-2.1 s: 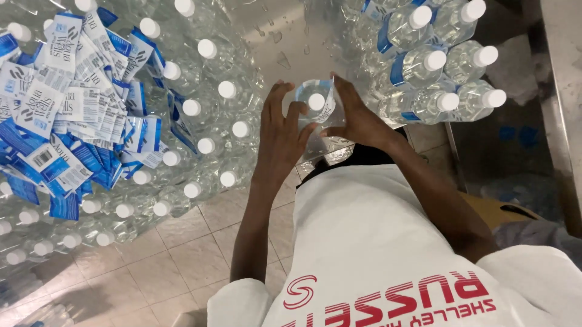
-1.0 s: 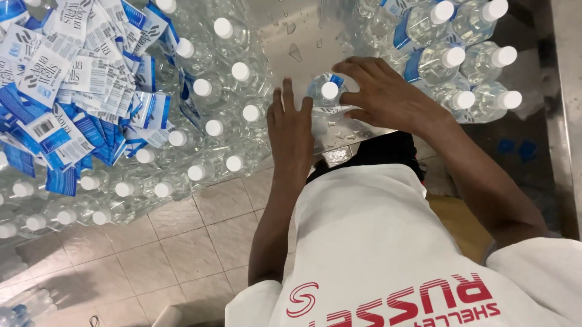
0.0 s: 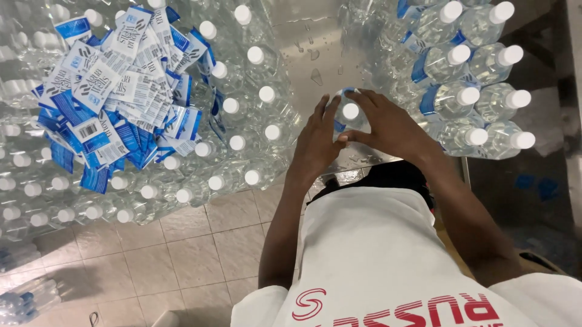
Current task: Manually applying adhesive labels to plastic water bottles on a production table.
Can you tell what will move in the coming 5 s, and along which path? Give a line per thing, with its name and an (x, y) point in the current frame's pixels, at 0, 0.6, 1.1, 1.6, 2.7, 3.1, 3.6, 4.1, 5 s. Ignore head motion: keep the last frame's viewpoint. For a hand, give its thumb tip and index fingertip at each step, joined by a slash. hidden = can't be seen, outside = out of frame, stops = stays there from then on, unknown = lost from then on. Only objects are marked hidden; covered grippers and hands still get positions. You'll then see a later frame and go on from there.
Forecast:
clear water bottle with white cap: (347, 116) (347, 116) (346, 119) (345, 124) (347, 121) (343, 126) stops
blue and white sleeve label: (346, 105) (342, 118) (345, 114) (344, 116) (354, 109) (352, 122) (343, 121) stops
left hand: (345, 142)/(338, 98) (344, 132)/(335, 118) (339, 142)/(339, 136) (356, 141)/(347, 133) (389, 117)/(367, 111) (362, 106)/(355, 104) (343, 116)/(328, 115) (342, 130)/(333, 122) (347, 149)/(341, 142)
right hand: (342, 137)/(348, 96) (346, 139)/(363, 87) (332, 135)/(348, 97) (332, 138)/(354, 107) (327, 136)/(348, 116) (327, 137)/(355, 107) (328, 140)/(353, 109) stops

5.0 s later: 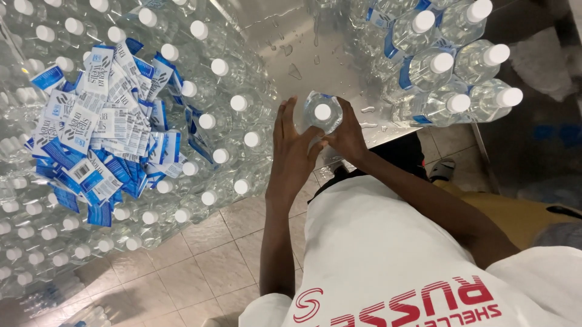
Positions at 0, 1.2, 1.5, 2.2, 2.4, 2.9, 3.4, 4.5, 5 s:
blue and white sleeve label: (320, 109) (320, 109) (327, 108) (328, 109) (332, 108) (326, 110) (319, 112) (317, 113) (314, 116)
left hand: (327, 142)/(320, 135) (333, 121)/(298, 113) (346, 127)/(311, 94) (347, 121)/(334, 96) (344, 122)/(338, 96) (374, 128)/(348, 112) (346, 131)/(329, 130) (304, 140)/(297, 127) (295, 129)/(293, 117)
right hand: (316, 134)/(334, 97) (317, 124)/(331, 96) (315, 124)/(331, 98) (314, 133)/(332, 98) (309, 130)/(331, 95) (316, 129)/(335, 98) (339, 140)/(330, 98) (329, 134)/(336, 85) (332, 102)/(324, 87)

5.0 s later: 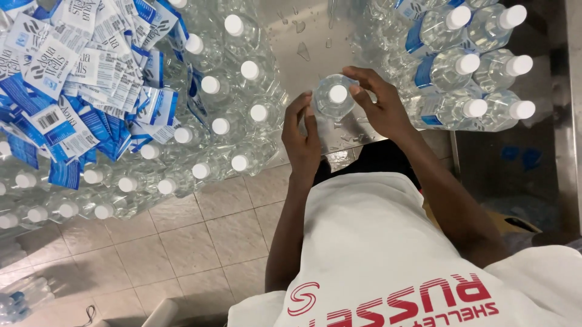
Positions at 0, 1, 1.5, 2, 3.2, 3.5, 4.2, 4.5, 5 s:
clear water bottle with white cap: (334, 100) (334, 98) (332, 98) (333, 98) (344, 110) stops
blue and white sleeve label: (331, 98) (332, 87) (332, 86) (330, 86) (345, 100) (340, 102) (339, 105) (338, 111) (337, 110)
left hand: (308, 110)/(309, 96) (316, 103)/(326, 76) (313, 97)/(325, 72) (313, 90)/(319, 69) (325, 120)/(331, 109) (337, 131)/(330, 123) (333, 132)/(321, 116) (333, 129)/(309, 107) (322, 122)/(317, 101)
right hand: (353, 87)/(346, 69) (341, 73)/(330, 72) (339, 71)/(330, 73) (343, 71)/(332, 71) (331, 125)/(350, 100) (345, 134)/(361, 95) (348, 126)/(362, 114) (347, 130)/(363, 95) (354, 127)/(361, 93)

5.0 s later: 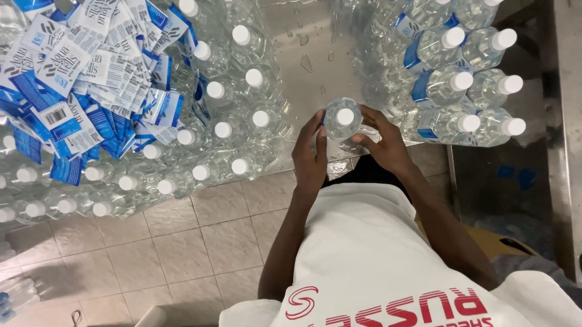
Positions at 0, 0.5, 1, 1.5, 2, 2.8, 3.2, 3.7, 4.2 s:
blue and white sleeve label: (337, 120) (337, 118) (340, 117) (337, 106) (340, 107) (341, 119) stops
left hand: (322, 131)/(319, 110) (328, 125)/(318, 99) (320, 122)/(325, 98) (319, 114)/(333, 96) (323, 114)/(330, 99) (339, 141)/(324, 105) (340, 143)/(335, 138) (336, 136)/(321, 120) (317, 131)/(319, 120)
right hand: (353, 137)/(360, 105) (356, 118)/(356, 98) (361, 108)/(350, 98) (353, 100)/(343, 97) (357, 108)/(347, 99) (361, 133)/(360, 117) (350, 142)/(348, 139) (353, 135)/(363, 108) (353, 137)/(365, 104)

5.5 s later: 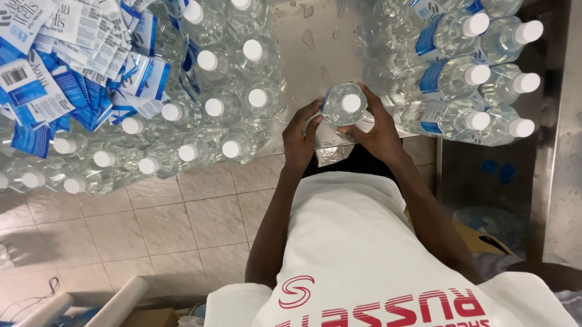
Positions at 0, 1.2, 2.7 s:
left hand: (319, 116)/(320, 101) (320, 101)/(327, 83) (313, 112)/(318, 107)
right hand: (339, 131)/(363, 85) (361, 85)/(347, 83) (326, 129)/(342, 101)

